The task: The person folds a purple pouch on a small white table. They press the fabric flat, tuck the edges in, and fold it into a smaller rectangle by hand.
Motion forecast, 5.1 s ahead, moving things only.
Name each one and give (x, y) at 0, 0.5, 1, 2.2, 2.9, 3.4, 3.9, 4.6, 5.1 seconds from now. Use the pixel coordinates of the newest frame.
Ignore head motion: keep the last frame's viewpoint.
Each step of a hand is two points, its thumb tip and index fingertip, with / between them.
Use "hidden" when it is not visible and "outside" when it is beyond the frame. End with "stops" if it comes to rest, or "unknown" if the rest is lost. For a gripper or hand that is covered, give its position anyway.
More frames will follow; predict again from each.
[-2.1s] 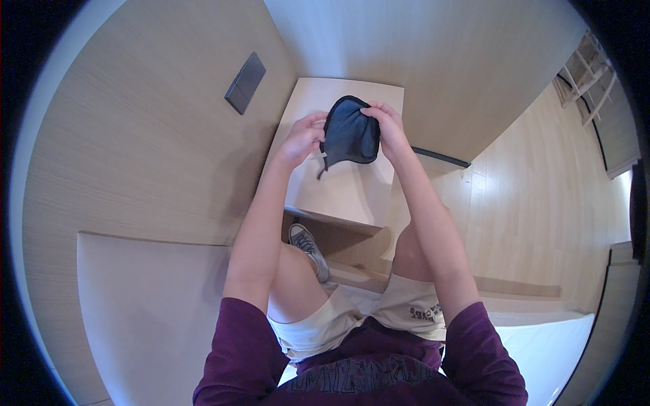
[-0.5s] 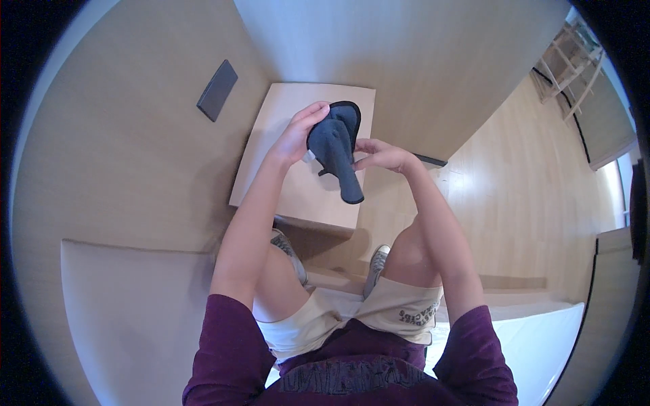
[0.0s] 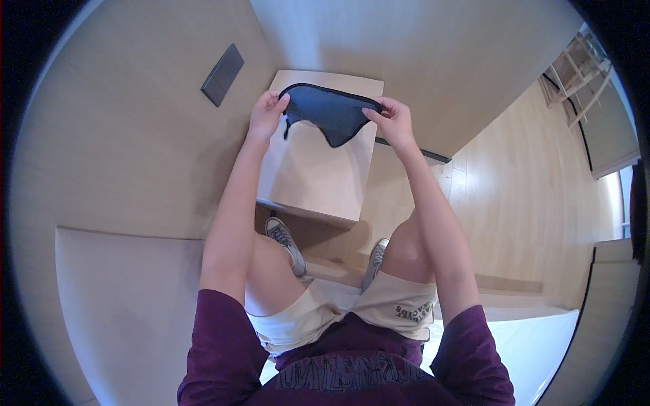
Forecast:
purple and gray cloth with black trim: (331, 112) (330, 171) (327, 162) (324, 172) stops
left hand: (287, 96)/(286, 98) (296, 132)/(295, 132) (294, 137)/(288, 136) (306, 181)/(294, 177) (306, 174)/(303, 165) (323, 183)/(313, 159) (307, 184)/(299, 164) (305, 198)/(301, 192) (313, 180)/(309, 162)
right hand: (365, 111)/(366, 104) (370, 118)/(365, 114) (358, 128)/(355, 121) (356, 178)/(354, 172) (340, 169)/(336, 153) (331, 178)/(330, 156) (360, 173)/(363, 160) (361, 176)/(366, 172) (349, 173)/(347, 158)

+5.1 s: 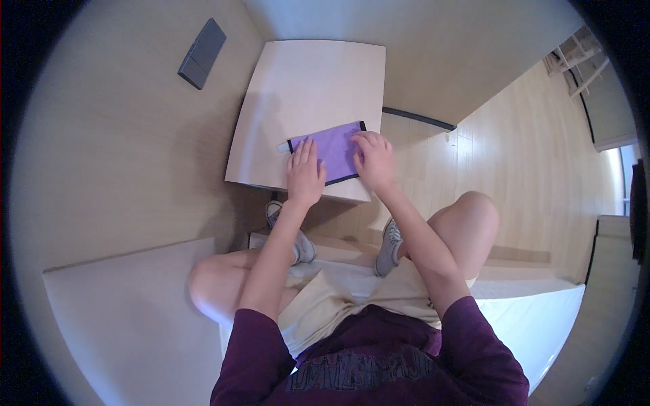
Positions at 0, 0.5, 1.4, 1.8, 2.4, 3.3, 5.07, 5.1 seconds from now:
purple and gray cloth with black trim: (331, 154) (328, 153) (333, 154) (327, 162) (331, 160) (339, 159) (332, 177) (332, 178)
left hand: (321, 163)/(315, 144) (330, 155)/(316, 131) (305, 159)/(294, 144) (301, 179)/(287, 173) (294, 139)/(300, 136) (314, 156)/(307, 157) (319, 150)/(315, 145) (320, 150)/(316, 145)
right hand: (359, 153)/(356, 137) (350, 145)/(347, 125) (322, 200)/(312, 168) (326, 205)/(313, 192) (351, 158)/(353, 154) (360, 157)/(378, 142) (350, 182)/(354, 171) (351, 182)/(354, 170)

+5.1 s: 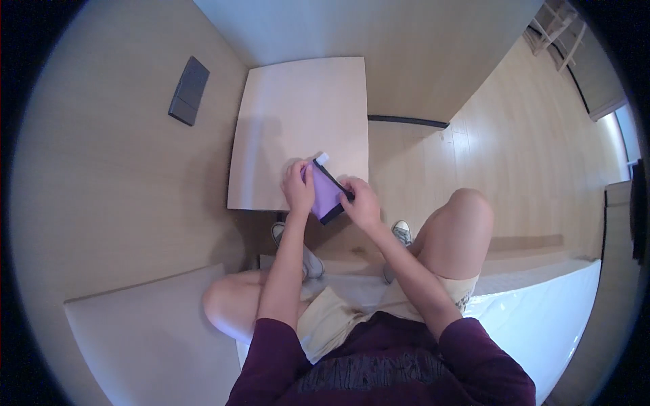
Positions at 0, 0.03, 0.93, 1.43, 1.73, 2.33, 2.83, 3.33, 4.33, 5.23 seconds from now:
purple and gray cloth with black trim: (326, 192) (326, 193) (303, 177) (242, 179) (242, 179) (236, 179) (295, 153) (304, 132) (316, 175) (331, 149)
left hand: (310, 168)/(306, 165) (311, 169)/(307, 164) (314, 177)/(308, 155) (239, 182)/(240, 163) (247, 180)/(241, 175) (239, 180)/(233, 174) (279, 125)/(279, 125) (265, 121)/(258, 120) (264, 184)/(262, 176) (302, 163)/(304, 152)
right hand: (343, 195)/(345, 184) (344, 195)/(345, 183) (322, 204)/(318, 174) (258, 205)/(250, 182) (280, 208)/(268, 191) (314, 185)/(303, 171) (304, 169)/(306, 142) (352, 115)/(356, 108) (364, 145)/(354, 138) (334, 124)/(337, 120)

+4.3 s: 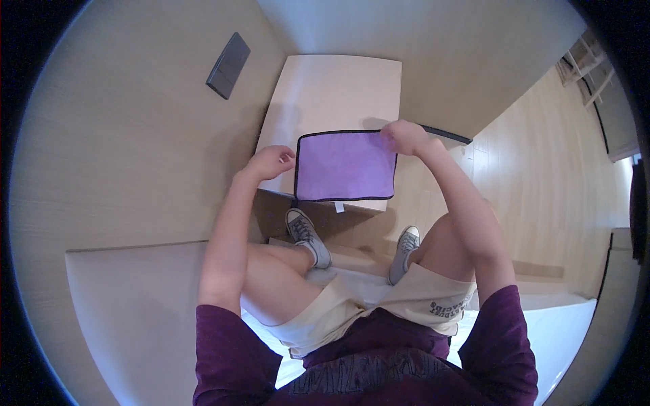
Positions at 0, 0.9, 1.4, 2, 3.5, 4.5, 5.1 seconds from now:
purple and gray cloth with black trim: (345, 166) (364, 144) (344, 110) (358, 113) (354, 162) (348, 167) (348, 168)
left hand: (295, 166)/(293, 159) (336, 152)/(340, 142) (295, 121)/(297, 102) (304, 138)/(314, 139) (316, 166)/(309, 156) (336, 135)/(336, 143) (340, 145)/(338, 140)
right hand: (395, 146)/(386, 137) (370, 121)/(373, 117) (384, 76)/(384, 80) (386, 78)/(386, 80) (335, 205)/(325, 188) (362, 171)/(369, 158) (367, 176)/(370, 159)

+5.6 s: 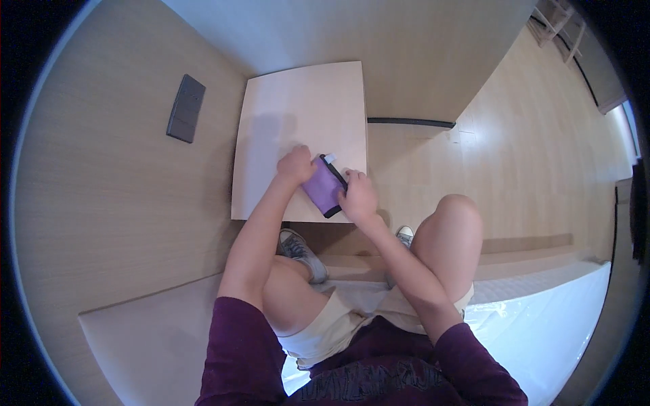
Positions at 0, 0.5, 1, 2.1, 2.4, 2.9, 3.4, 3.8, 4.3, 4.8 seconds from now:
purple and gray cloth with black trim: (325, 187) (311, 197) (256, 180) (241, 175) (242, 172) (242, 173) (309, 146) (287, 123) (308, 135) (319, 146)
left hand: (311, 162)/(309, 154) (299, 188)/(297, 190) (243, 158)/(250, 160) (250, 197)/(248, 188) (258, 197)/(256, 191) (252, 190)/(246, 181) (280, 131)/(291, 121) (242, 105)/(237, 95) (247, 114)/(250, 103) (286, 202)/(289, 188)
right hand: (341, 192)/(347, 175) (327, 200)/(331, 181) (265, 193)/(267, 183) (356, 167)/(356, 162) (349, 161)/(346, 154) (333, 168)/(328, 158) (311, 148)/(313, 124) (322, 123)/(336, 119) (344, 100)/(341, 95) (359, 170)/(363, 164)

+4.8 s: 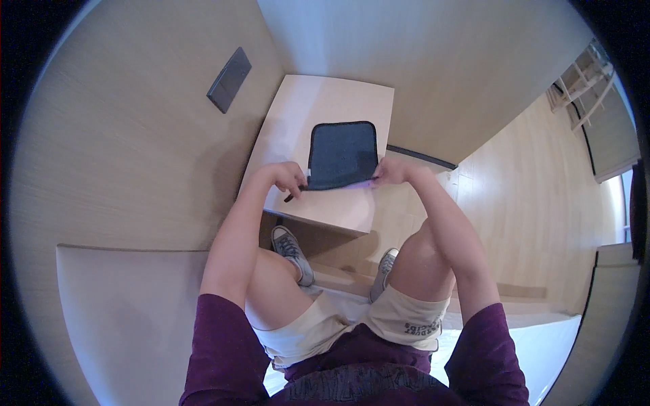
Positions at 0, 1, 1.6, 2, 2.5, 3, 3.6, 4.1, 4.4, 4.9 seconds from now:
purple and gray cloth with black trim: (342, 155) (346, 180) (342, 181) (341, 175) (341, 175) (343, 188) (343, 188) (334, 190) (326, 191) (340, 147)
left hand: (299, 199)/(304, 188) (311, 181)/(313, 180) (306, 174)/(304, 162) (310, 165)/(306, 152) (313, 203)/(307, 194) (306, 216)/(303, 208) (312, 213)/(320, 203) (332, 196)/(331, 188) (330, 151)/(332, 156) (316, 122)/(317, 114)
right hand: (374, 185)/(377, 181) (376, 166)/(382, 172) (372, 178)/(364, 165) (375, 166)/(367, 151) (376, 192)/(387, 192) (384, 204)/(390, 201) (369, 203)/(382, 209) (353, 186)/(360, 187) (337, 191)/(348, 182) (350, 142)/(359, 136)

